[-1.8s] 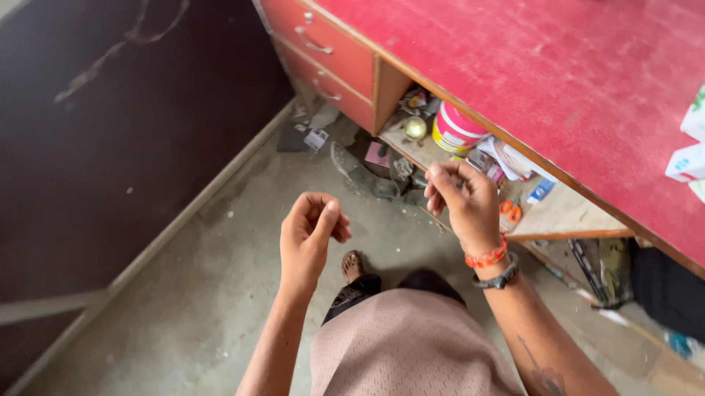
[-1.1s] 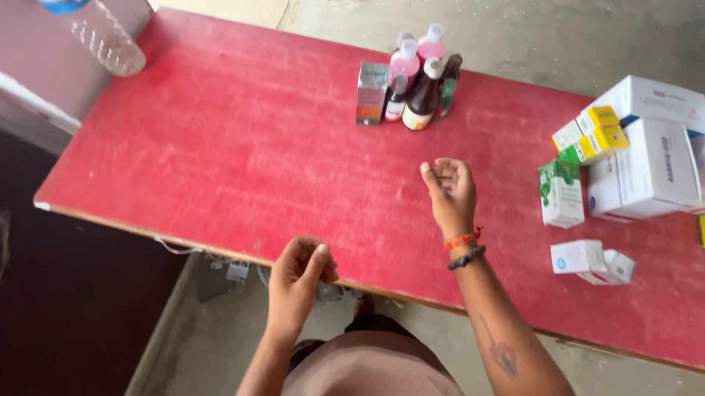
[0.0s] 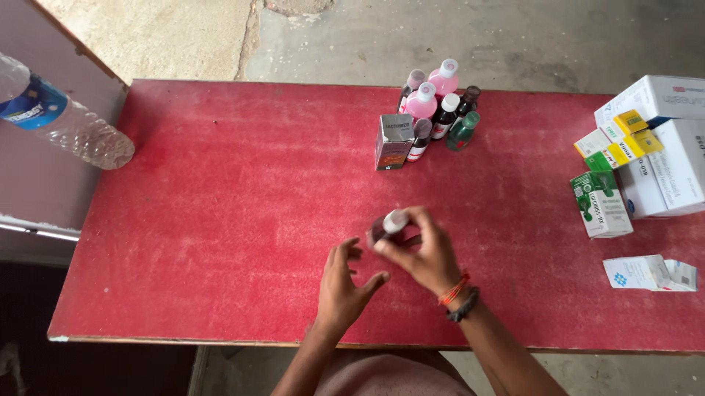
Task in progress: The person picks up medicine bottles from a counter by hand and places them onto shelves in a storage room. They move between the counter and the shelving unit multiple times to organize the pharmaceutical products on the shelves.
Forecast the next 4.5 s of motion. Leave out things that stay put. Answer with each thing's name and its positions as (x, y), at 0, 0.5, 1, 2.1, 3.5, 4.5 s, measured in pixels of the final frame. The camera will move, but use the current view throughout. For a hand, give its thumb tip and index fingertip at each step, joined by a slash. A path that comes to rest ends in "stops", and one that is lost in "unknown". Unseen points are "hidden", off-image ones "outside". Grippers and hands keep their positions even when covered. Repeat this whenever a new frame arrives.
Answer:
large brown syrup bottle with yellow label: (388, 230) (372, 260) (378, 259) (394, 264) (392, 268) (352, 314)
brown bottle with red-white label and clear dosing cap: (419, 141) (423, 155) (387, 224) (409, 236) (409, 241) (381, 292)
small green bottle: (463, 131) (463, 131) (463, 131) (414, 213) (419, 220) (431, 284)
small dark bottle with white cap: (444, 117) (444, 117) (444, 117) (444, 117) (434, 221) (445, 296)
left hand: (385, 270)/(360, 241) (382, 275)/(360, 239) (399, 282)/(343, 218) (411, 284)/(392, 224) (423, 277)/(389, 223) (346, 271)/(337, 256)
right hand: (382, 242)/(400, 214) (417, 166)/(434, 139) (398, 239)/(402, 214) (419, 229)/(414, 200) (412, 220)/(403, 199) (409, 249)/(414, 231)

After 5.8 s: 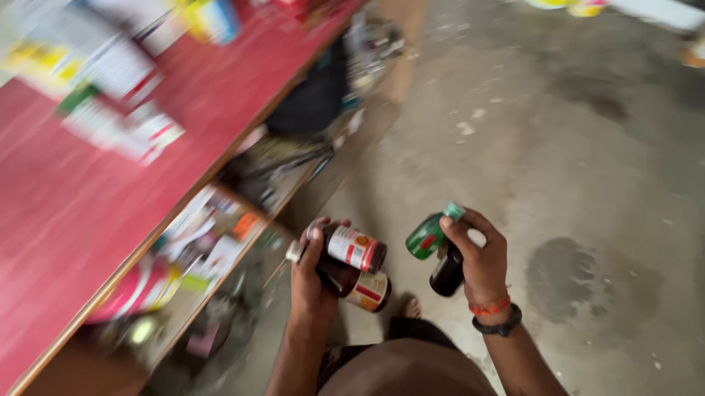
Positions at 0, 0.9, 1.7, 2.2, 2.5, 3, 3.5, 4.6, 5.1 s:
large brown syrup bottle with yellow label: (345, 279) (565, 187) outside outside outside outside outside outside outside
brown bottle with red-white label and clear dosing cap: (351, 247) (601, 165) outside outside outside outside outside outside outside
small green bottle: (432, 233) (687, 218) outside outside outside outside outside outside outside
small dark bottle with white cap: (451, 268) (673, 257) outside outside outside outside outside outside outside
left hand: (316, 234)/(327, 223) (586, 131)/(587, 136) outside outside outside outside outside outside outside
right hand: (446, 223)/(447, 211) outside outside outside outside outside outside outside outside

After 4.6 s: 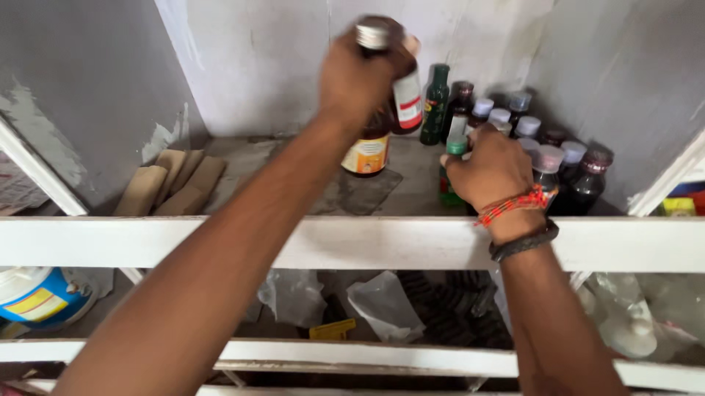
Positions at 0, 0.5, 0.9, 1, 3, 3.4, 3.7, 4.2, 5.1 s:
large brown syrup bottle with yellow label: (368, 121) (400, 141) (409, 139) (417, 134) hidden hidden hidden hidden hidden
brown bottle with red-white label and clear dosing cap: (405, 97) (461, 96) (466, 119) (466, 119) hidden hidden hidden hidden hidden
small green bottle: (453, 174) (460, 121) (473, 131) (472, 133) hidden hidden hidden hidden hidden
small dark bottle with white cap: (480, 136) (498, 113) (513, 94) (512, 98) hidden hidden hidden hidden hidden
white bottle with red and blue label: outside outside outside outside outside outside outside outside (340, 229)
left hand: (418, 38)/(399, 35) (462, 96)/(455, 88) (434, 141)/(408, 122) (436, 141)/(412, 119) (441, 239)/(425, 219) (343, 384)/(338, 367) outside outside/(332, 374) outside/(250, 368)
right hand: (442, 157)/(468, 140) (456, 150)/(483, 143) (466, 152)/(481, 142) (468, 156)/(484, 146) unknown

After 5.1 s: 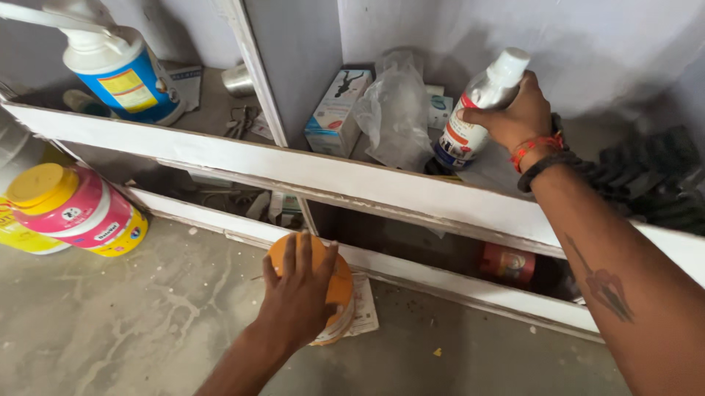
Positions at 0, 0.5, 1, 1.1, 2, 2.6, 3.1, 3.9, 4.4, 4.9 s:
white bottle with red and blue label: (476, 112) (480, 147) (522, 132) (572, 114) hidden hidden hidden hidden hidden hidden
left hand: (341, 314)/(332, 245) (365, 363)/(352, 287) unknown
right hand: (462, 116)/(502, 80) (466, 159)/(490, 140) outside unknown

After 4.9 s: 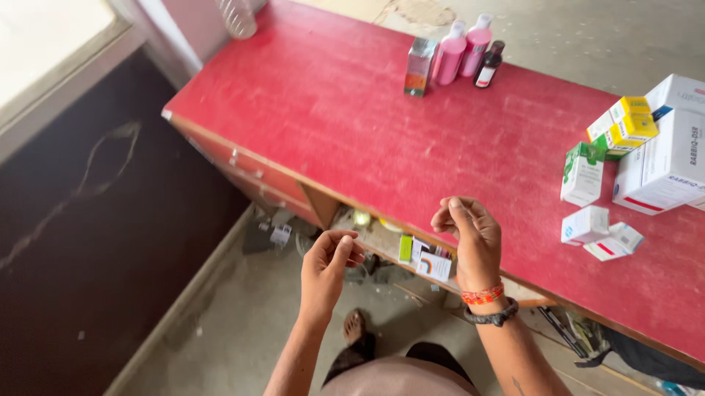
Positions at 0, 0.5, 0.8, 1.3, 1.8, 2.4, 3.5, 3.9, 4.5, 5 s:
dark bottle with maroon cap: (488, 65) (488, 65) (488, 65) (532, 99) (485, 126) (491, 96) (489, 143) (618, 269) outside hidden
silver medicine carton: (419, 67) (419, 67) (419, 67) (419, 67) (480, 116) (462, 120) (479, 162) (585, 270) outside hidden
pink bottle with white cap: (448, 55) (448, 55) (448, 55) (448, 55) (448, 55) (501, 97) (547, 224) (637, 358) outside hidden
left hand: (345, 238)/(354, 236) (406, 210)/(411, 211) (420, 211)/(423, 212) (443, 212)/(429, 202) (448, 222)/(435, 213) (454, 232)/(442, 209) (451, 258)/(451, 241) (486, 317)/(497, 306) outside outside
right hand: (454, 201)/(444, 203) (510, 153)/(511, 155) (490, 140)/(511, 131) (472, 181)/(477, 175) (446, 163)/(463, 129) (468, 132)/(493, 117) (559, 264)/(553, 259) (602, 379)/(595, 366) outside unknown

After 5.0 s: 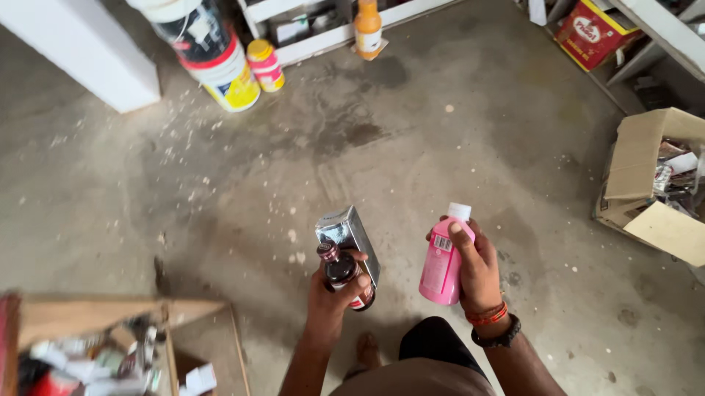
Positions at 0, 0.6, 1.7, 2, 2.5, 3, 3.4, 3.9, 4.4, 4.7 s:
dark bottle with maroon cap: (345, 276) (387, 89) outside outside outside outside outside outside stops
silver medicine carton: (348, 238) (387, 71) outside outside outside outside outside outside outside outside
pink bottle with white cap: (445, 257) (470, 61) outside outside outside outside outside stops
left hand: (365, 276)/(361, 256) (403, 86)/(399, 80) outside outside outside outside outside outside outside outside
right hand: (456, 226)/(442, 219) (481, 41)/(469, 51) outside outside outside outside outside outside outside outside

